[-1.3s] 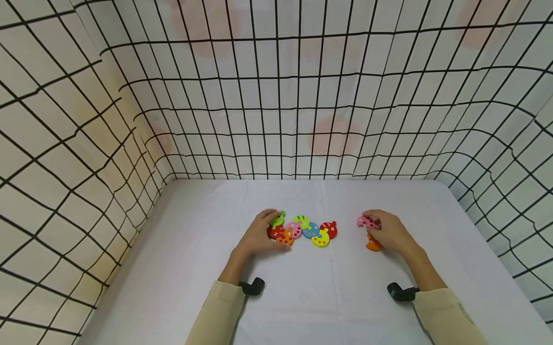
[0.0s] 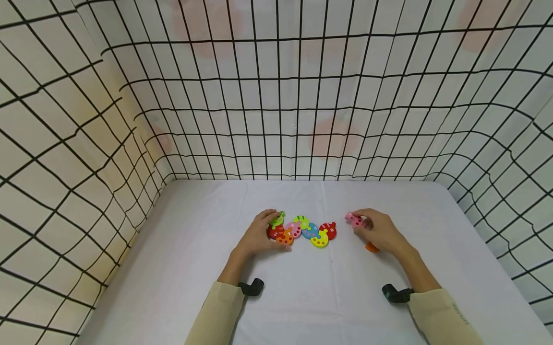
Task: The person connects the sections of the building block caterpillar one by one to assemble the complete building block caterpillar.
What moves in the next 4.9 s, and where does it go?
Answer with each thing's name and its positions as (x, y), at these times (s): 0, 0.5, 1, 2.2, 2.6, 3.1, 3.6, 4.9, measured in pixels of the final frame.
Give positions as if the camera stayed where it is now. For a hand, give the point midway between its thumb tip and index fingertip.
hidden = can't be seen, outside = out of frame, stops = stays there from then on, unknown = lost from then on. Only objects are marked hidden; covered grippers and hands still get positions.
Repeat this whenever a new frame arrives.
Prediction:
pink spotted caterpillar block: (354, 220) (343, 220) (335, 222) stops
orange caterpillar block: (372, 247) (372, 247) (372, 247) (372, 247) (372, 247) (375, 244) (374, 244) (349, 230)
right hand: (357, 221) (346, 221) (340, 222) (353, 226) (363, 233) (371, 242) (374, 242) (349, 228)

